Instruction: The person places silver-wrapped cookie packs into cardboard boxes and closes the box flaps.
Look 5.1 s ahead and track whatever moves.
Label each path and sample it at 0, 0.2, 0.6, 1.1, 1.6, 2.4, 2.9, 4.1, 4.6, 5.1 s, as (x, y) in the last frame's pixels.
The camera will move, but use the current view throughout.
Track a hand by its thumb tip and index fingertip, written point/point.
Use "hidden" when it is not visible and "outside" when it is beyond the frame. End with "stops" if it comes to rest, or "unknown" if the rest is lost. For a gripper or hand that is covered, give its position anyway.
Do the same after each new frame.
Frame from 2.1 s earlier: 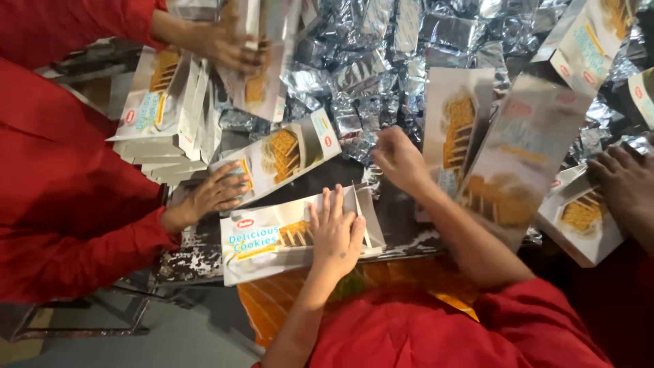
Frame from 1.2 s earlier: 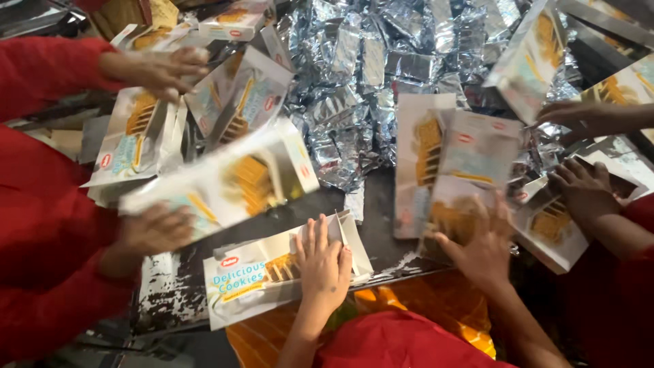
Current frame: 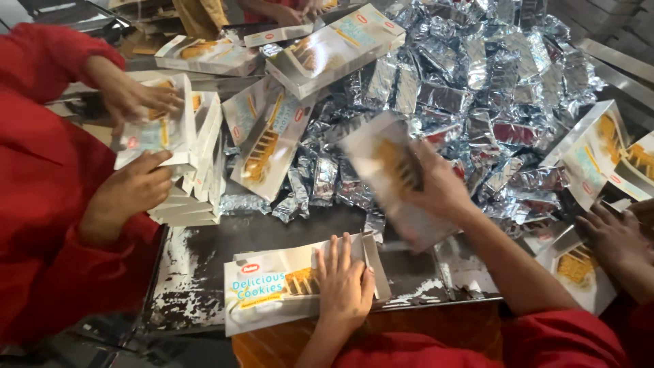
Delicious Cookies cardboard box: (393, 182) (379, 205) (391, 189) (409, 194) stops
silver-wrapped cookie pack: hidden hidden hidden (356, 199) (421, 266) hidden hidden hidden hidden hidden
silver-wrapped cookie pack: hidden hidden hidden hidden hidden hidden hidden hidden (447, 214) (389, 264)
right hand: (406, 196)/(422, 135) (393, 174)/(410, 135) (399, 162)/(401, 150) (366, 222)/(361, 194) (433, 280)/(433, 253) (396, 280)/(386, 250) (474, 197)/(493, 171) (377, 263)/(366, 253) (435, 237)/(432, 221) (409, 276)/(405, 267)

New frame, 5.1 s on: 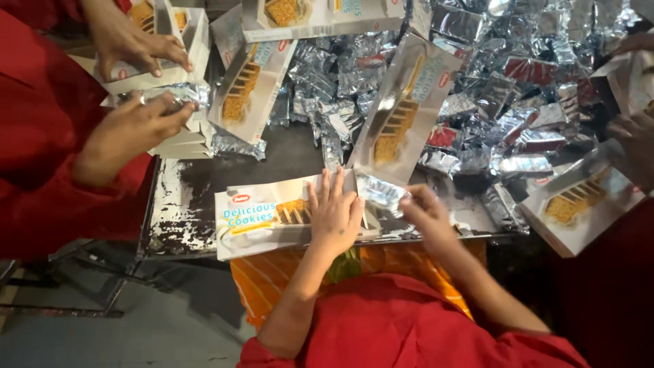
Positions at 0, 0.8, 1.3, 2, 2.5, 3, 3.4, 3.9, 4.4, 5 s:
Delicious Cookies cardboard box: (404, 110) (404, 110) (404, 110) (404, 110) (404, 110) (423, 112) (428, 113) (427, 191) (444, 326) (482, 338)
silver-wrapped cookie pack: (439, 163) (439, 163) (455, 191) hidden hidden hidden hidden hidden hidden hidden
left hand: (361, 200)/(355, 199) (364, 200)/(358, 199) (365, 198)/(359, 199) (364, 199)/(359, 197) (370, 197)/(362, 199) (368, 199)/(357, 192) (367, 203)/(351, 171) (361, 217)/(302, 159) (380, 218)/(368, 183) (381, 171)/(386, 168)
right hand: (402, 203)/(399, 195) (385, 189)/(382, 175) (454, 202)/(460, 184) (392, 209)/(386, 188) (367, 197)/(366, 170) (411, 130)/(456, 107) (425, 118)/(432, 110) (447, 187)/(452, 139) (442, 228)/(432, 188) (445, 236)/(427, 202)

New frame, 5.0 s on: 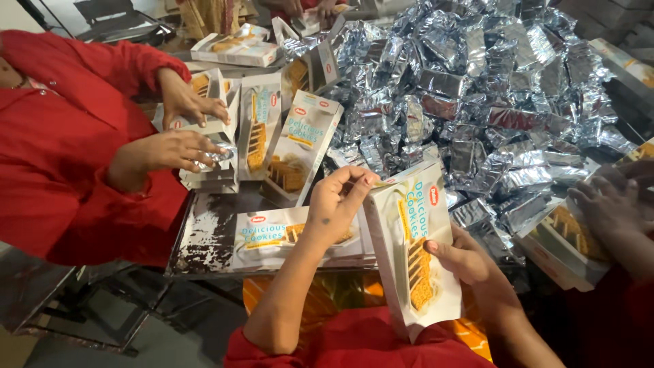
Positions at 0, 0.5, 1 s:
Delicious Cookies cardboard box: (414, 250) (412, 255) (381, 249)
left hand: (369, 180)/(374, 180) (362, 185)/(368, 179) (302, 190)/(304, 184)
right hand: (431, 245)/(418, 219) (427, 243)/(415, 219) (422, 268)/(413, 246)

